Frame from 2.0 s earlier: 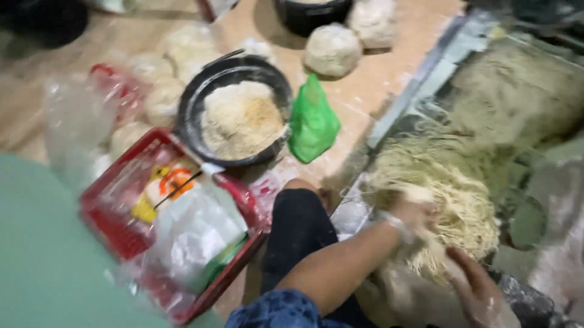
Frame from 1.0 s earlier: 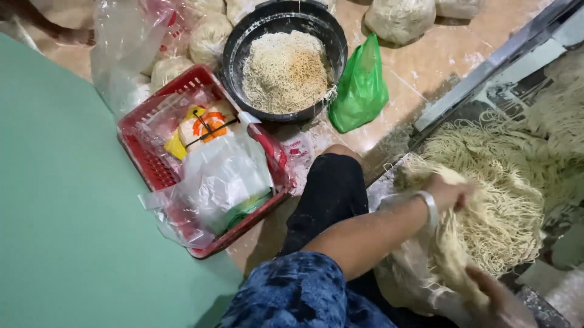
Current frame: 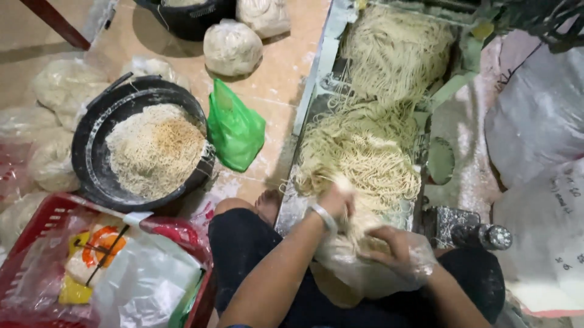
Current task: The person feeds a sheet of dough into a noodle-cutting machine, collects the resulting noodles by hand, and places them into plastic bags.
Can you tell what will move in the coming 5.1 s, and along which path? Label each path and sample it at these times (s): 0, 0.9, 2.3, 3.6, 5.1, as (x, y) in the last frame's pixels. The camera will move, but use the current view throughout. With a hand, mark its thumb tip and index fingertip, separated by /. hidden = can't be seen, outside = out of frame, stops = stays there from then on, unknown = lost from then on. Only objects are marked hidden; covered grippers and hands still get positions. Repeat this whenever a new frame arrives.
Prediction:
clear plastic bag: (367, 269) (366, 236) (379, 231) (354, 250) (353, 259)
bunch of fresh noodle strands: (363, 196) (369, 163) (372, 188) (369, 176) (348, 186)
left hand: (352, 194)/(350, 205) (371, 159)/(337, 140) (354, 203)/(356, 197) (360, 186)/(359, 193) (351, 184)/(349, 191)
right hand: (370, 256)/(372, 229) (371, 162)/(389, 157) (400, 229)/(388, 207) (364, 194)/(371, 180) (370, 233)/(364, 210)

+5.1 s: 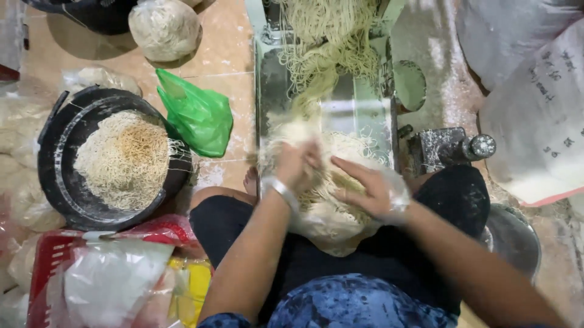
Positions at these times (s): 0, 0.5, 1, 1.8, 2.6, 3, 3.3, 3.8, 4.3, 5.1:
clear plastic bag: (333, 220) (331, 220) (339, 230) (342, 222) (331, 227) (337, 225) (332, 214) (328, 207) (330, 211) (333, 198)
bunch of fresh noodle strands: (310, 150) (330, 130) (345, 136) (323, 174) (308, 147) (321, 133) (340, 163) (323, 168) (327, 164) (322, 131)
left hand: (314, 147)/(314, 154) (310, 185)/(317, 141) (365, 188)/(357, 190) (289, 137)/(291, 142) (287, 142)/(324, 129) (333, 167)/(330, 140) (307, 206)/(317, 193) (274, 122)/(277, 132) (298, 201)/(296, 172) (312, 113)/(301, 104)
right hand: (343, 191)/(332, 170) (317, 160)/(318, 152) (363, 133)/(334, 144) (381, 179)/(363, 183) (301, 179)/(307, 179) (353, 177)/(339, 160) (390, 96)/(379, 104) (377, 192)/(372, 178) (367, 123)/(360, 118) (360, 104)/(383, 88)

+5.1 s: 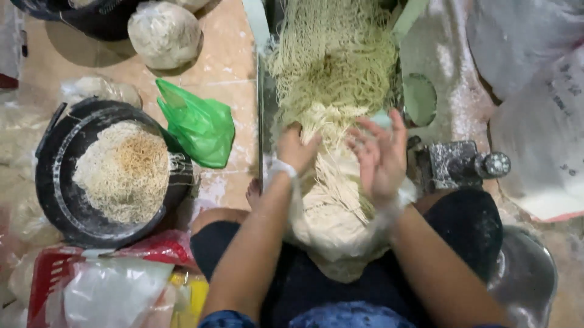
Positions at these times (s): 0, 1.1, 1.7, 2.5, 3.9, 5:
clear plastic bag: (339, 228) (335, 212) (348, 230) (343, 227) (342, 231) (335, 242)
bunch of fresh noodle strands: (328, 155) (329, 133) (345, 184) (339, 185) (333, 168) (295, 175)
left hand: (318, 137)/(306, 126) (321, 131)/(298, 117) (306, 219)/(314, 193) (304, 214)/(290, 204) (324, 171)/(304, 146) (233, 154)/(269, 137)
right hand: (370, 130)/(394, 111) (335, 128)/(357, 133) (382, 218)/(377, 206) (371, 226)/(367, 199) (350, 168)/(355, 170) (331, 229)/(320, 208)

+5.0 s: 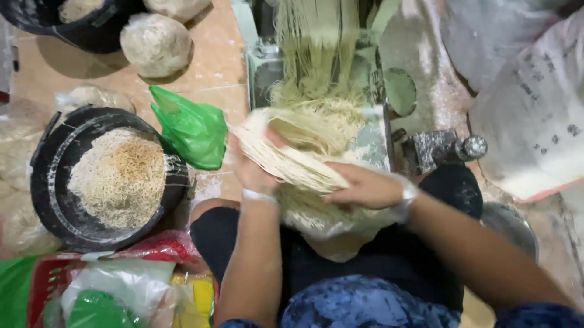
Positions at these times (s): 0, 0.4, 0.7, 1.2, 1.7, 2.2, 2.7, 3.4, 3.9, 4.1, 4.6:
clear plastic bag: (328, 214) (329, 207) (339, 200) (330, 214) (315, 202) (331, 199) (340, 194) (324, 204) (324, 213) (343, 213) (337, 198)
bunch of fresh noodle strands: (287, 155) (297, 160) (293, 136) (346, 146) (330, 129) (295, 165) (291, 137) (338, 152) (321, 136) (313, 120) (316, 146)
left hand: (229, 140)/(261, 123) (295, 191)/(286, 184) (306, 155)/(302, 146) (358, 197)/(356, 186) (305, 165)/(304, 140) (242, 131)/(251, 136) (297, 161)/(280, 157) (277, 212)/(282, 184) (293, 109)/(329, 137) (289, 77)/(325, 84) (299, 85)/(296, 98)
right hand: (323, 200)/(313, 183) (365, 209)/(356, 185) (394, 208)/(360, 136) (387, 120)/(340, 107) (323, 132)/(329, 143) (381, 189)/(366, 164) (385, 168)/(347, 135) (393, 91)/(378, 83) (296, 160)/(299, 157) (310, 174)/(319, 180) (364, 195)/(356, 177)

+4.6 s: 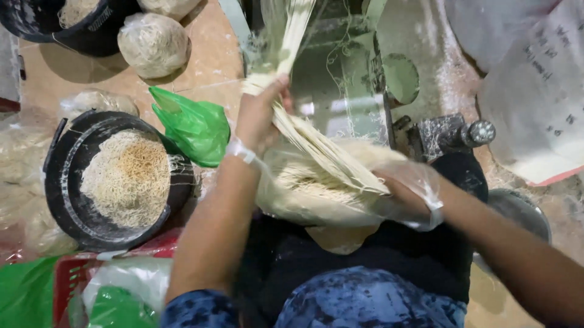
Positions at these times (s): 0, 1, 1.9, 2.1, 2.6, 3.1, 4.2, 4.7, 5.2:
clear plastic bag: (333, 193) (341, 185) (326, 189) (315, 188) (322, 201) (333, 168) (337, 173) (336, 179) (339, 170)
bunch of fresh noodle strands: (310, 141) (276, 158) (333, 132) (324, 134) (308, 101) (320, 97) (287, 125) (283, 133) (297, 111)
left hand: (289, 79)/(286, 93) (289, 181)/(275, 143) (288, 197)/(290, 179) (269, 177)/(265, 148) (292, 71)/(326, 63) (287, 23)/(287, 27) (296, 152)/(286, 128) (286, 156)/(283, 127) (308, 141)/(296, 147)
right hand: (361, 189)/(354, 170) (397, 224)/(373, 185) (385, 67)/(376, 66) (350, 87)/(347, 85) (292, 139)/(295, 123) (364, 172)/(377, 158) (377, 156)/(360, 141) (412, 201)/(386, 209) (310, 169)/(308, 153)

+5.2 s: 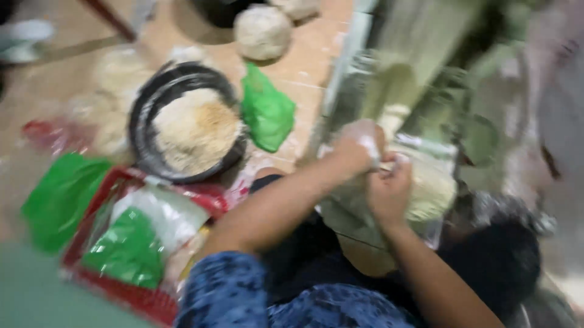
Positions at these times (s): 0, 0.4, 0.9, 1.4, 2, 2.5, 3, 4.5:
clear plastic bag: (401, 191) (365, 216) outside outside outside outside outside outside
bunch of fresh noodle strands: (392, 123) (367, 142) (541, 177) (553, 308) (547, 316) (551, 320) (512, 275) (497, 299)
left hand: (390, 152)/(375, 153) (376, 180)/(393, 179) (555, 222)/(559, 202) (511, 311)/(516, 305) outside/(510, 307) outside/(530, 324) (499, 260)/(509, 258) (478, 289)/(504, 290)
right hand: (378, 178)/(385, 163) (412, 191)/(415, 188) outside outside outside outside outside/(538, 322) (500, 321)/(500, 304)

